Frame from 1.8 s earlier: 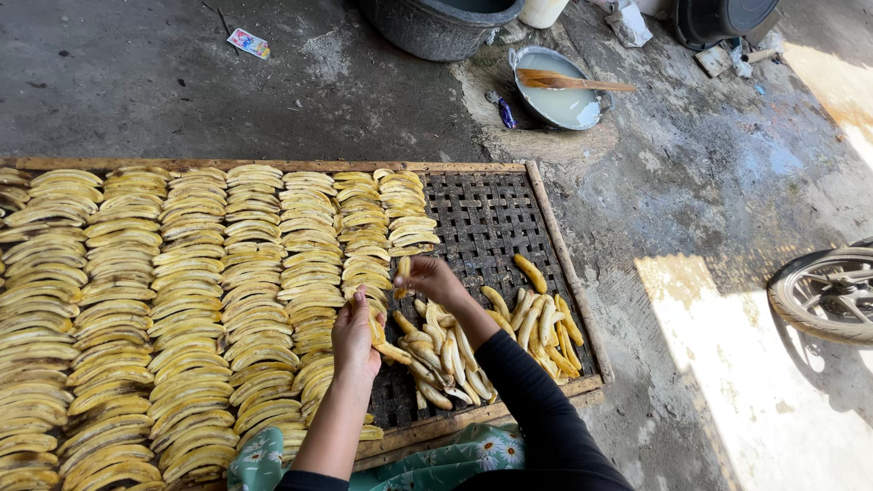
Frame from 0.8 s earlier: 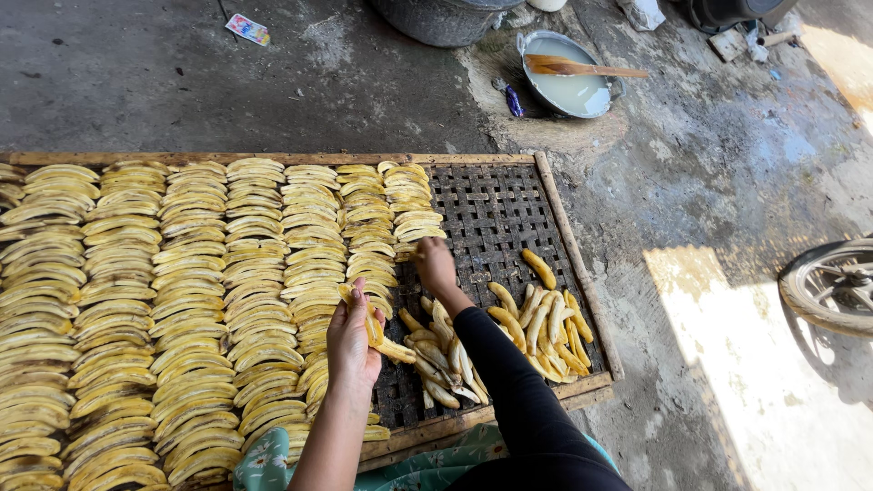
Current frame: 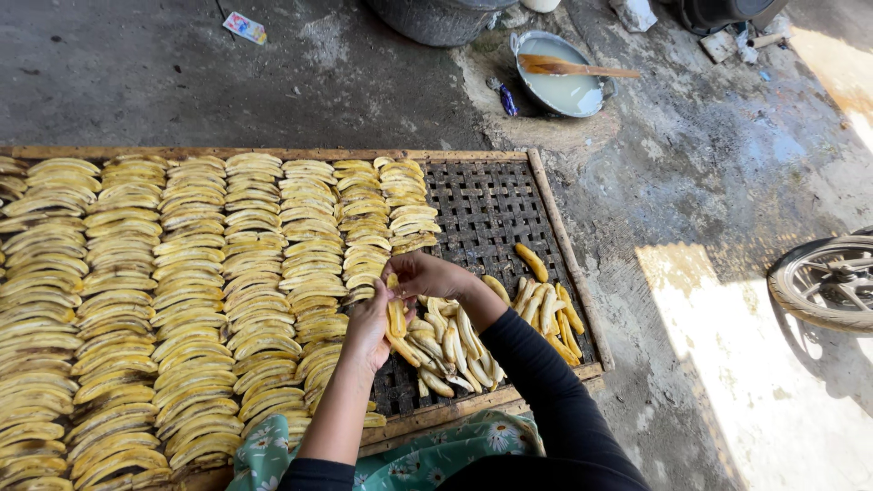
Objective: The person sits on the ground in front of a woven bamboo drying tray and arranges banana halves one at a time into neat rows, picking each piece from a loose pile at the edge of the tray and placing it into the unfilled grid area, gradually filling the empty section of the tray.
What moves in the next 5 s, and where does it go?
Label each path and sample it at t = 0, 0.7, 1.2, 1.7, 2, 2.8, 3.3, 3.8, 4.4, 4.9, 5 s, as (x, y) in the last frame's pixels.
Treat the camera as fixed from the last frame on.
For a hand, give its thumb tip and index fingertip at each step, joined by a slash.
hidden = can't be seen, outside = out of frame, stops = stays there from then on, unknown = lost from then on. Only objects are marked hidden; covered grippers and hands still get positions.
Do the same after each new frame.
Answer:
golden banana slice: (396, 306) (401, 252) (415, 253) stops
long pale yellow banana slice: (402, 348) (381, 327) (382, 327) (378, 285) (419, 254) (419, 265) stops
left hand: (379, 284)/(401, 290) (347, 288)/(357, 277) (352, 288)/(359, 273) (364, 276)/(353, 259) (328, 282)/(330, 271) (316, 295)/(323, 279) (269, 302)/(278, 280) (221, 313)/(227, 289) (232, 312)/(231, 288) (368, 280)/(366, 267) (384, 278)/(381, 266)
right hand: (388, 295)/(383, 288) (397, 262)/(396, 251) (431, 250)/(433, 246) (380, 311)/(367, 300) (431, 245)/(430, 241) (418, 301)/(423, 286) (394, 350)/(386, 338) (379, 244)/(378, 238) (353, 219)/(350, 219) (455, 285)/(457, 278) (451, 318)/(449, 293)

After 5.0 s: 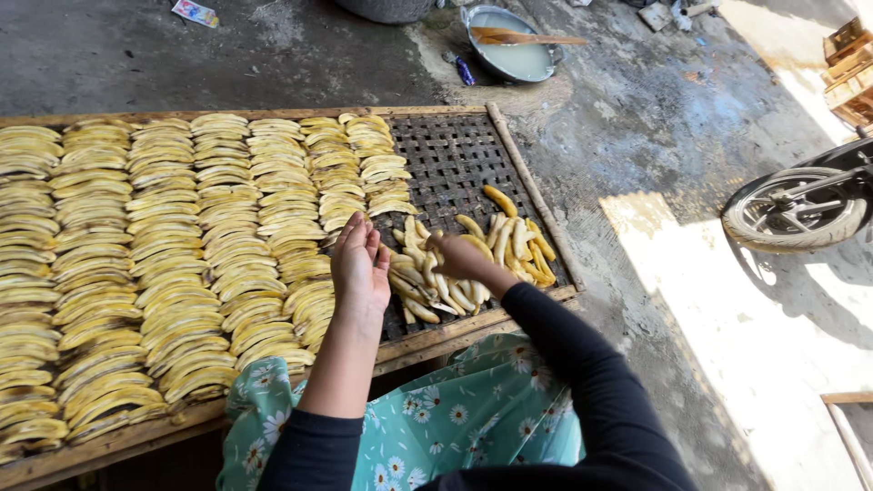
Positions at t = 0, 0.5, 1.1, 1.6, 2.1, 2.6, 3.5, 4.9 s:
small thin banana sliver: hidden hidden hidden hidden hidden (384, 279) (347, 309) (388, 328)
left hand: (360, 224)/(356, 214) (333, 225)/(329, 217) (311, 233)/(308, 226) (379, 261)/(386, 233) (407, 272)/(391, 253) (378, 275)/(370, 267) (348, 296)/(351, 283) (373, 327)/(377, 313)
right hand: (431, 271)/(427, 248) (404, 255)/(417, 245) (389, 263)/(407, 251) (419, 266)/(422, 257) (420, 279)/(420, 270) (404, 313)/(394, 306) (393, 332)/(384, 324) (403, 312)/(403, 315)

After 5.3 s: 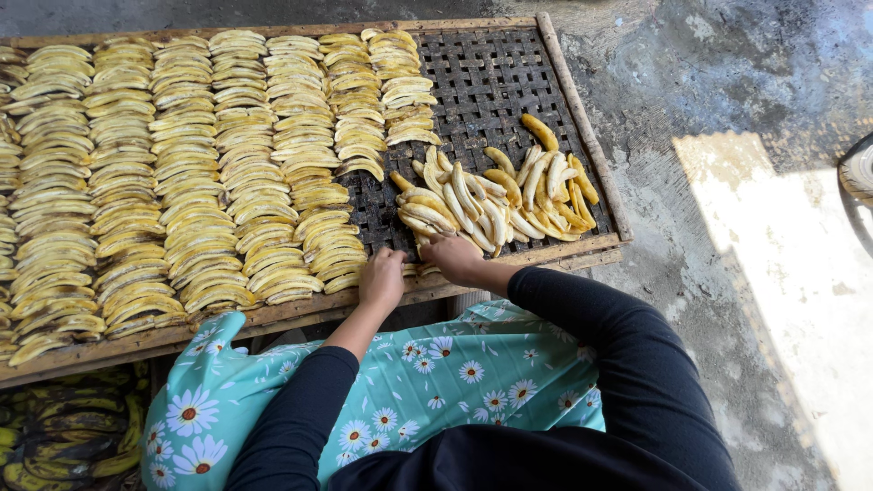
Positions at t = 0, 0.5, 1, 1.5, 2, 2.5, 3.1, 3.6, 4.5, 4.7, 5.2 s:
small thin banana sliver: (415, 269) (439, 265) stops
short banana piece: hidden hidden hidden hidden hidden hidden hidden hidden (463, 250) (461, 247) (420, 246)
dark golden banana slice: hidden hidden hidden hidden hidden hidden hidden hidden hidden (427, 217) (390, 212)
pale banana slice: hidden hidden hidden hidden hidden hidden hidden hidden (441, 252) (439, 240) (393, 233)
left hand: (399, 266)/(405, 257) (420, 228)/(415, 220) (408, 220)/(405, 210) (412, 217)/(409, 207) (432, 237)/(409, 231) (430, 233)/(405, 223) (442, 244)/(405, 232) (435, 236)/(404, 226) (433, 225)/(409, 223) (438, 220)/(427, 224) (390, 199)/(393, 200)
right hand: (437, 261)/(428, 258) (445, 218)/(447, 204) (414, 221)/(431, 193) (456, 198)/(459, 191) (440, 202)/(439, 167) (424, 231)/(422, 210) (548, 146)/(574, 134) (452, 259)/(450, 249) (464, 243)/(460, 234) (460, 243)/(456, 236) (427, 240)/(428, 234)

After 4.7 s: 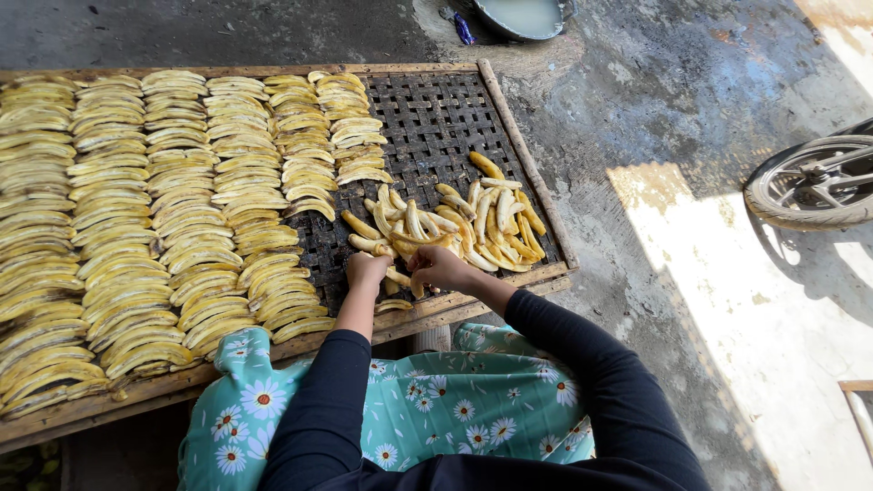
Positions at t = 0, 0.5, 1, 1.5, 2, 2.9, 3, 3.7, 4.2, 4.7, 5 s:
short banana piece: (417, 284) (375, 284) (348, 305) stops
dark golden banana slice: (382, 254) (343, 252) (304, 249) (333, 250) (331, 241) (324, 220) (330, 237) (344, 296) (352, 290) stops
pale banana slice: (396, 276) (346, 274) (307, 269) (338, 285) (334, 269) (323, 278) (320, 287) (325, 269) (328, 256) (339, 278) (339, 281)
left hand: (394, 256)/(382, 260) (342, 238)/(346, 238) (305, 247)/(303, 230) (347, 261)/(342, 239) (339, 242)/(331, 225) (337, 247)/(308, 207) (331, 250)/(305, 217) (312, 246)/(304, 214) (318, 234)/(292, 226) (310, 201)/(275, 213) (323, 202)/(290, 209)
right hand: (417, 278)/(413, 271) (383, 277)/(383, 271) (359, 298)/(359, 291) (346, 257)/(348, 242) (540, 131)/(568, 100) (334, 239)/(332, 231) (334, 246)/(329, 233) (349, 284)/(350, 272) (356, 265)/(339, 231) (352, 266)/(351, 261) (365, 260)/(360, 260)

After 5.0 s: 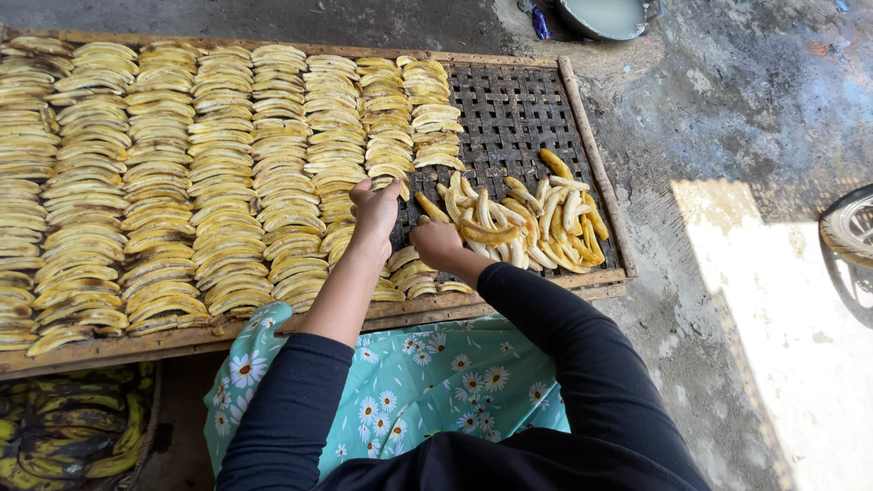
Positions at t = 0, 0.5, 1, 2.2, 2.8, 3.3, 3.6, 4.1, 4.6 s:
curved brownish banana slice: (490, 235) (490, 235) (499, 233) hidden (481, 275) stops
browned yellow banana slice: hidden hidden hidden (432, 219) (416, 206) (396, 212) (397, 241) (418, 250) (418, 250)
thin yellow banana slice: hidden hidden hidden hidden hidden hidden (370, 201) (407, 236) (408, 238)
left hand: (398, 181)/(364, 184) (392, 173)/(372, 175) (402, 176)/(391, 174) (424, 195)/(419, 193) (406, 207)/(404, 217) (358, 191)/(370, 205) (374, 204)/(370, 206) (392, 228)/(396, 226) (388, 231)/(393, 230)
right hand: (422, 241)/(417, 241) (448, 245)/(442, 227) (443, 235)/(442, 234) (445, 238)/(454, 224) (417, 205)/(417, 200) (402, 209)/(400, 208) (402, 232)/(400, 228) (464, 204)/(458, 203) (437, 235)/(433, 223)

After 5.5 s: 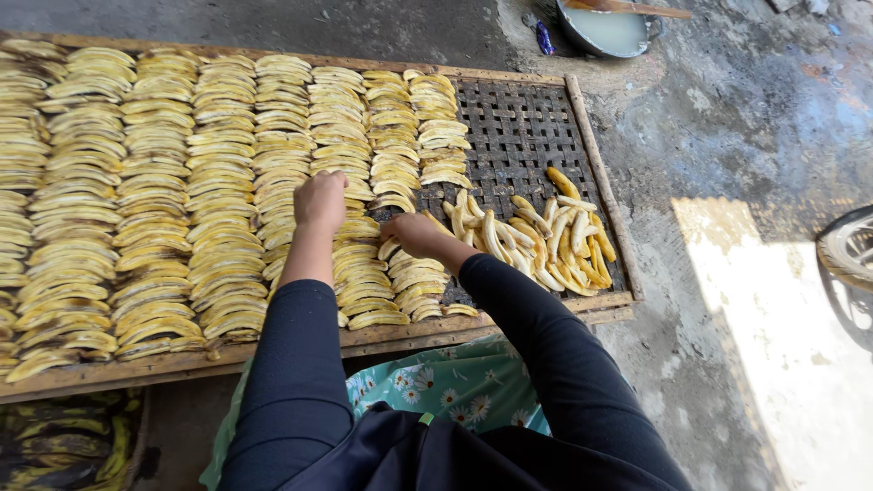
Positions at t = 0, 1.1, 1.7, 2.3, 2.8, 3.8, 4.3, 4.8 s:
curved yellow banana slice: hidden (423, 238) (421, 210) (405, 215) (400, 219) (389, 225) (396, 232) (403, 236)
thin golden banana slice: hidden hidden hidden hidden hidden (351, 185) (378, 197) (395, 209)
left hand: (331, 191)/(342, 183) (402, 246)/(403, 237) (406, 248)/(404, 237) (396, 234)/(406, 228) (403, 227)/(404, 223) (353, 187)/(356, 192) (382, 199)/(373, 191) (376, 209)/(381, 202)
right hand: (394, 238)/(382, 238) (426, 254)/(436, 238) (433, 210)/(433, 206) (423, 223)/(423, 215) (437, 243)/(440, 222) (396, 223)/(398, 219) (399, 228)/(404, 222) (404, 225)/(411, 207)

